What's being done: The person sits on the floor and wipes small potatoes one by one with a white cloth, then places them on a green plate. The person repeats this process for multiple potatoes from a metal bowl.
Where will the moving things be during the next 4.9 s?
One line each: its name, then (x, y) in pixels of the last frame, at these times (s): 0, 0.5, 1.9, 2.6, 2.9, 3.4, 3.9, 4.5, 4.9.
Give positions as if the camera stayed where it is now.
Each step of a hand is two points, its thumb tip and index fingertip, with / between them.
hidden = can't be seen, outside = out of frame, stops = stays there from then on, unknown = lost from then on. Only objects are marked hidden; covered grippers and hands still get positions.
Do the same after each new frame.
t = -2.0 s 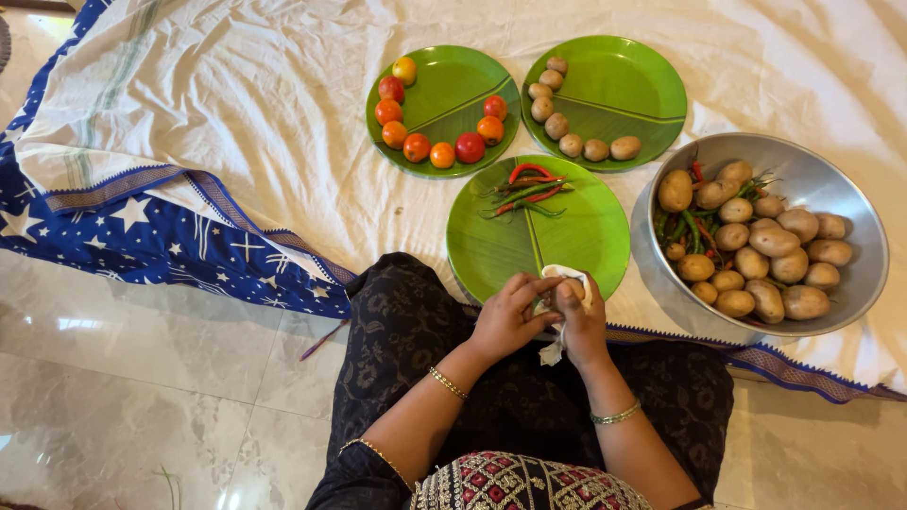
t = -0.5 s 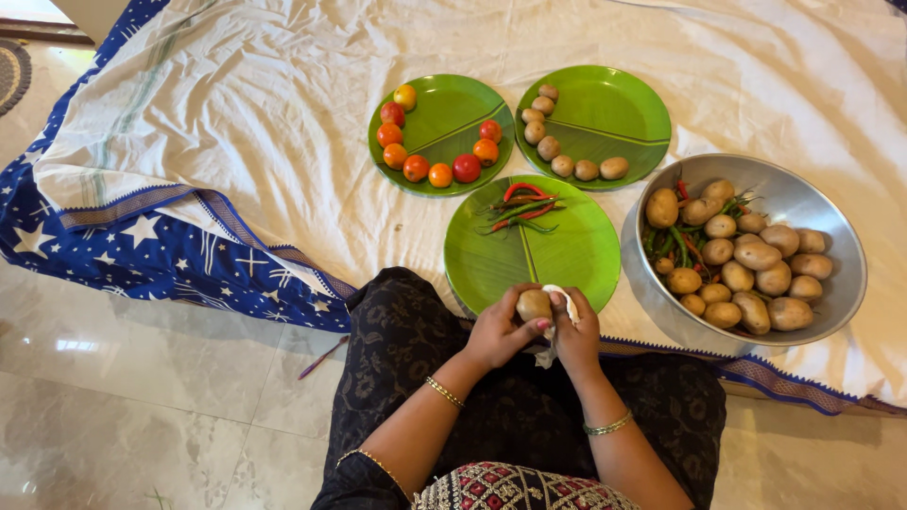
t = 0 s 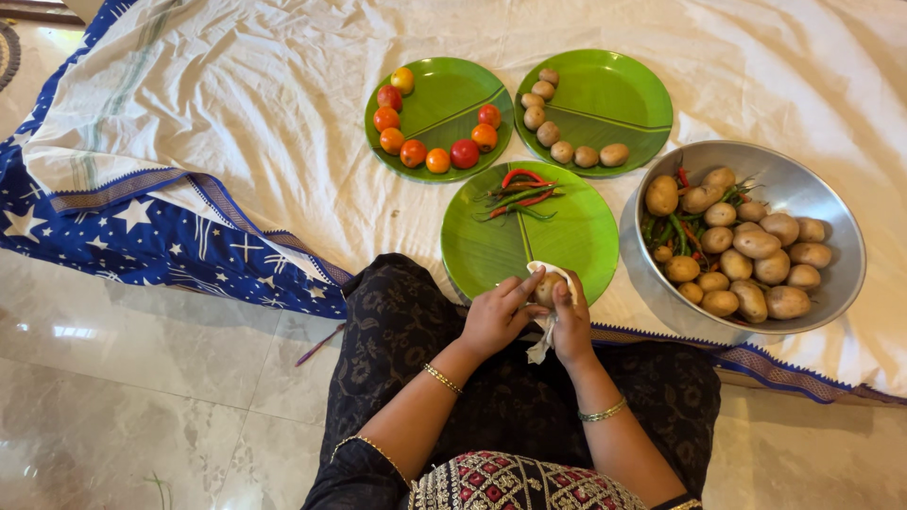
white cloth: (550, 305) (562, 294) (552, 324) (573, 284) (570, 303) (563, 309) (594, 331) (593, 332) (626, 281)
small brown potato: (548, 289) (548, 283) (544, 300) (525, 276) (528, 277) (555, 291) (608, 292) (610, 291) (608, 267)
left hand: (543, 314)/(541, 268) (543, 306)/(538, 267) (550, 322)/(544, 278) (536, 299)/(521, 253) (535, 296)/(522, 256) (549, 322)/(552, 273) (625, 322)/(616, 266) (611, 316)/(627, 273) (610, 277)/(621, 245)
right hand: (563, 284)/(545, 270) (570, 283)/(556, 272) (569, 282)/(547, 284) (576, 292)/(581, 263) (571, 291)/(569, 261) (550, 289)/(550, 274) (635, 274)/(604, 271) (638, 267)/(603, 257) (629, 260)/(622, 266)

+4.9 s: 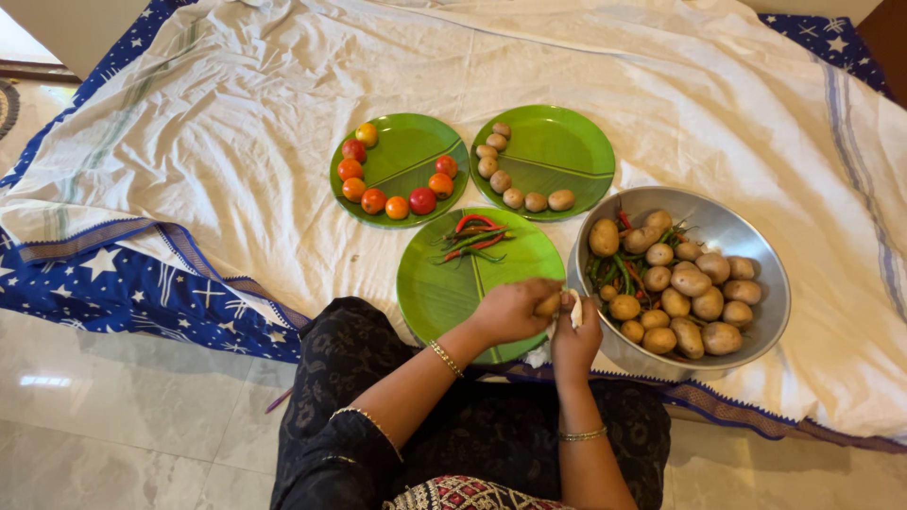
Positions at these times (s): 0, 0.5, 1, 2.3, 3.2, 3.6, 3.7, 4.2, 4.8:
small brown potato: (547, 302) (585, 163) (592, 173) hidden hidden (502, 167) stops
left hand: (549, 312)/(559, 280) (596, 180)/(581, 152) (597, 195)/(588, 166) (595, 205)/(589, 208) (540, 197)/(541, 191) (579, 208)/(580, 211) (572, 207)/(574, 210) (527, 217)/(541, 211) (661, 256)/(674, 246)

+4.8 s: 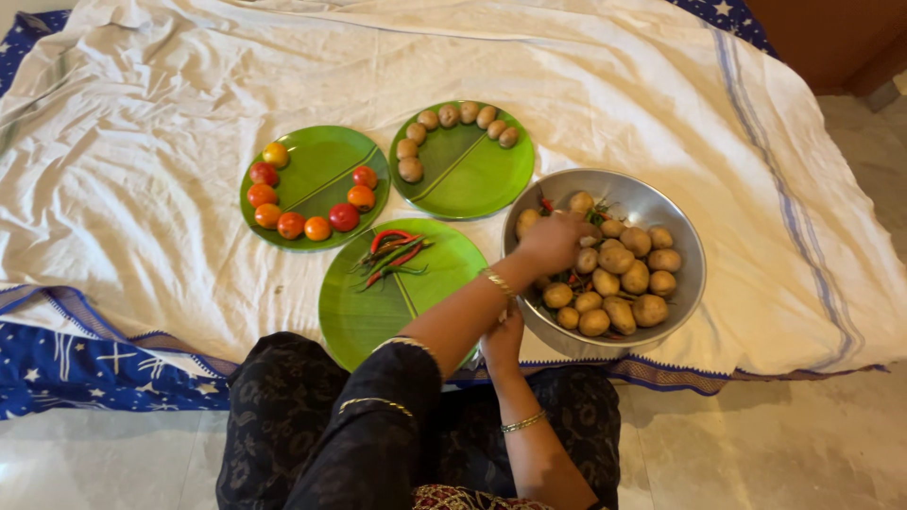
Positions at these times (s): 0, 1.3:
white cloth: (493, 323) (387, 346)
small brown potato: (585, 237) (393, 353)
left hand: (579, 244)/(590, 232) (402, 330)/(423, 322)
right hand: (485, 304)/(488, 293) (384, 357)/(392, 325)

